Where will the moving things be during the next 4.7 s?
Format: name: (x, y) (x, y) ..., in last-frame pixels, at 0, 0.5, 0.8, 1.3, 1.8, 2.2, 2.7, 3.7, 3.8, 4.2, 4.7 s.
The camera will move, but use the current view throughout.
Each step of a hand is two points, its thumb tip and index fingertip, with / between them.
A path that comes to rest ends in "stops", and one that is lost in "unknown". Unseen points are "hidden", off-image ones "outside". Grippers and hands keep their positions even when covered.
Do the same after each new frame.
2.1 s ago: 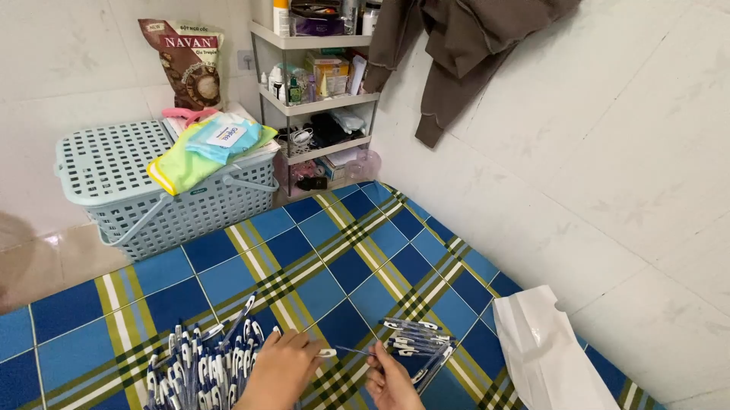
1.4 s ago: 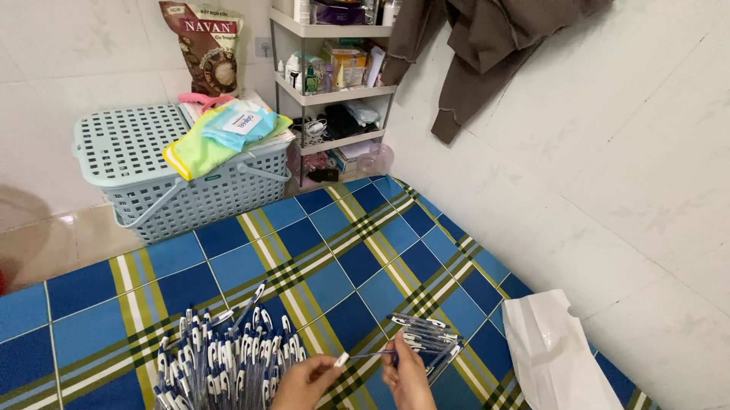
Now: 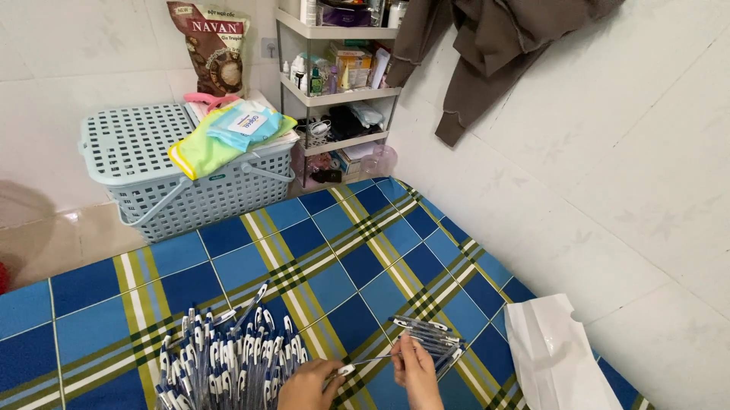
clear pen with white clip: (343, 371) (351, 376) (355, 377) (354, 374) (353, 385) (251, 343) hidden hidden hidden hidden hidden
clear pen with white clip: hidden hidden hidden hidden hidden hidden (368, 360) (359, 364) (358, 358) (330, 334) (324, 346)
thin blue pen refill: hidden hidden hidden hidden hidden hidden hidden hidden hidden (363, 338) (373, 357)
left hand: (343, 376)/(344, 367) (352, 381)/(350, 374) (356, 382)/(355, 375) (355, 381)/(353, 375) (350, 389)/(349, 388) (256, 367)/(258, 357) (363, 377)/(357, 354) (345, 356)/(346, 359) (344, 347)/(347, 348) (320, 341)/(326, 330) (320, 337)/(340, 338)
right hand: (406, 333)/(393, 352) (406, 335)/(388, 344) (385, 344)/(376, 349) (378, 348)/(371, 355) (358, 375)/(364, 389) (433, 376)/(424, 364) (365, 357)/(372, 350) (367, 343)/(352, 353) (373, 342)/(357, 356) (392, 342)/(379, 337) (394, 346)/(384, 353)

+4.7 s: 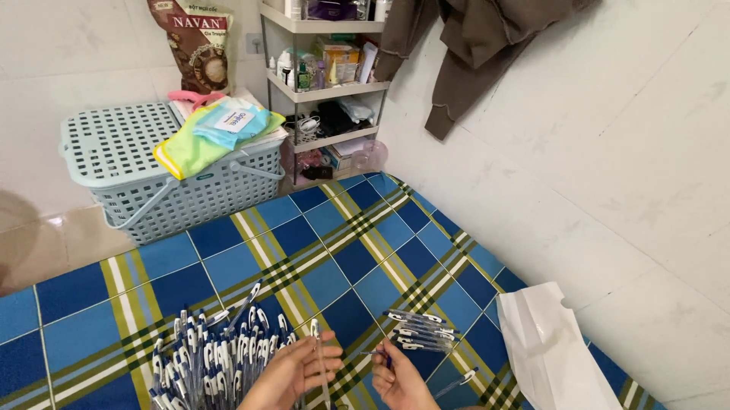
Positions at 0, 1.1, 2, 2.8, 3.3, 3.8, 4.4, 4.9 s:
clear pen with white clip: (317, 344) (348, 366) (355, 381) (295, 353) hidden hidden hidden hidden
clear pen with white clip: (459, 383) (459, 383) (459, 383) (443, 371) (408, 369) (307, 376) (335, 382) (340, 385)
left hand: (313, 335)/(333, 336) (345, 374)/(347, 364) (346, 386)/(353, 381) (300, 361)/(307, 343) (352, 378)/(353, 373) (342, 368)/(343, 368) (352, 375)/(355, 373) (343, 377)/(354, 363)
right hand: (388, 341)/(379, 348) (387, 337)/(373, 336) (357, 354)/(370, 393) (416, 382)/(427, 393) (404, 379)/(416, 370) (352, 364)/(353, 363) (365, 346)/(355, 349) (382, 344)/(374, 345)

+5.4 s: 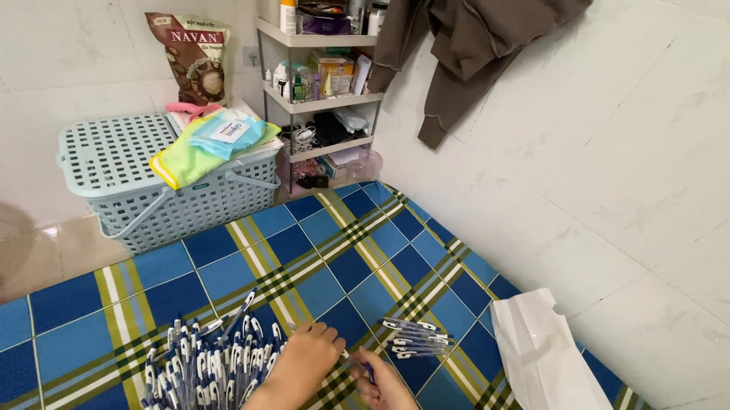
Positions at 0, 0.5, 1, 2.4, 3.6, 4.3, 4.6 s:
clear pen with white clip: (342, 353) (322, 344) (317, 346) (347, 378) (239, 343) hidden hidden
clear pen with white clip: hidden hidden hidden hidden (403, 344) (352, 363) (349, 365)
thin blue pen refill: (356, 363) (363, 343) (365, 358) hidden hidden hidden hidden
left hand: (319, 363)/(333, 349) (315, 353)/(322, 339) (314, 352)/(327, 350) (348, 385)/(353, 382) (253, 360)/(253, 348) (348, 374)/(346, 370) (346, 369)/(346, 378)
right hand: (362, 345)/(350, 359) (390, 337)/(377, 338) (383, 345)/(377, 353) (372, 342)/(368, 345) (409, 366)/(400, 358) (367, 342)/(359, 348) (395, 329)/(382, 329)

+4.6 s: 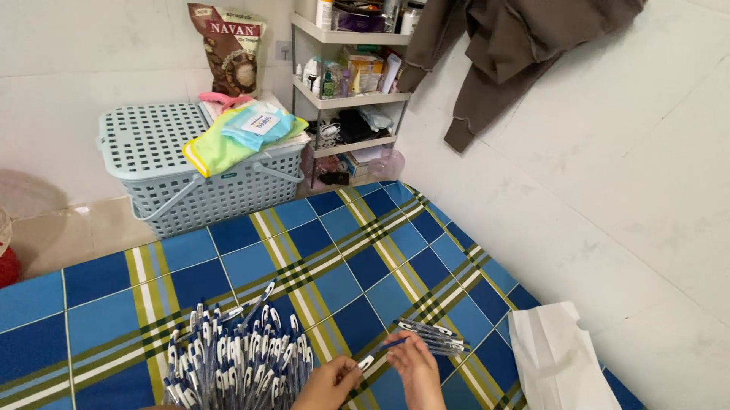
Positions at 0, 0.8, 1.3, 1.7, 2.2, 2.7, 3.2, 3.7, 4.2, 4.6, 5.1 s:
clear pen with white clip: (363, 364) (348, 333) (330, 339) (343, 358) (348, 365) (360, 373) (356, 370) (260, 343) (260, 329) hidden hidden
clear pen with white clip: hidden hidden hidden hidden hidden hidden hidden (413, 350) (396, 362) (359, 370) (359, 364)
thin blue pen refill: hidden (369, 345) (386, 348) (379, 349) (367, 358) hidden hidden hidden hidden hidden hidden
left hand: (359, 368)/(360, 377) (316, 338)/(338, 332) (325, 341)/(335, 347) (338, 365)/(340, 358) (345, 373)/(345, 366) (354, 380)/(354, 376) (352, 379)/(352, 377) (268, 363)/(268, 368) (267, 351)/(269, 334) (355, 384)/(354, 370) (351, 365)/(358, 376)
right hand: (411, 333)/(398, 331) (391, 346)/(381, 345) (404, 345)/(393, 346) (416, 337)/(398, 338) (382, 348)/(369, 345) (397, 343)/(377, 349) (373, 363)/(371, 362) (422, 368)/(419, 348) (407, 366)/(403, 362) (366, 351)/(364, 358) (382, 343)/(369, 346)

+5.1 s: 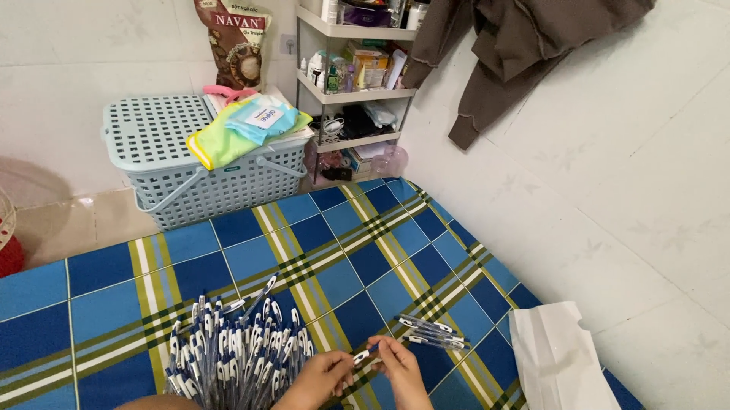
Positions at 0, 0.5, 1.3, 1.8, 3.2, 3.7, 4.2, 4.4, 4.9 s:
clear pen with white clip: (359, 358) (355, 359) (345, 329) (347, 346) (349, 343) (359, 347) (367, 359) (369, 360) (375, 367)
thin blue pen refill: hidden hidden (382, 337) (455, 345) (382, 346) (391, 342) (389, 344) (388, 345) hidden
left hand: (351, 358)/(357, 370) (348, 362)/(353, 358) (339, 331)/(343, 325) (353, 368)/(346, 358) (362, 358)/(363, 355) (357, 351)/(360, 347) (363, 362)/(368, 360) (363, 363)/(369, 361) (368, 369)/(375, 367)
right hand: (382, 338)/(369, 341) (417, 334)/(407, 331) (411, 338)/(395, 339) (478, 336)/(466, 341) (410, 330)/(408, 332) (415, 335)/(417, 327) (409, 328)/(412, 320) (401, 333)/(395, 323) (405, 328)/(390, 327)

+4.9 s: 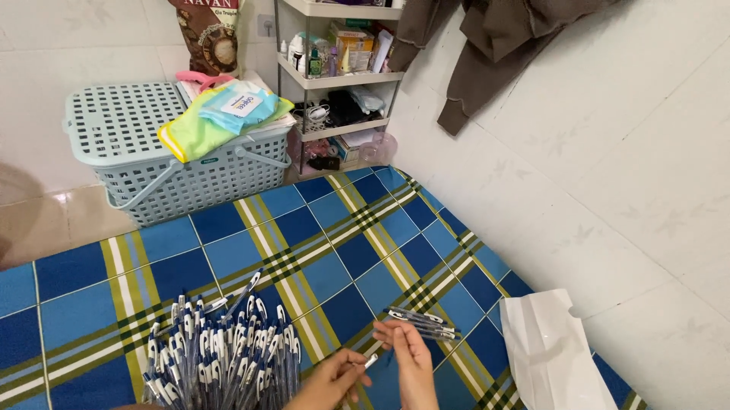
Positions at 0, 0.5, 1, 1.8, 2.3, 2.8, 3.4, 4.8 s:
clear pen with white clip: (367, 363) (366, 358) (356, 367) (293, 334) hidden hidden hidden hidden
clear pen with white clip: hidden hidden (417, 335) (387, 328) (358, 350) (351, 347) (354, 333) (345, 354)
left hand: (361, 366)/(368, 364) (361, 360)/(368, 361) (354, 373)/(354, 373) (297, 339)/(297, 318) (360, 360)/(355, 362) (353, 353)/(356, 355) (328, 340)/(341, 325) (335, 358)/(341, 357)
right hand: (398, 324)/(382, 323) (388, 328)/(370, 320) (369, 347)/(371, 386) (385, 334)/(385, 330) (370, 331)/(366, 332) (419, 321)/(407, 313) (373, 325)/(362, 335) (400, 321)/(384, 330)

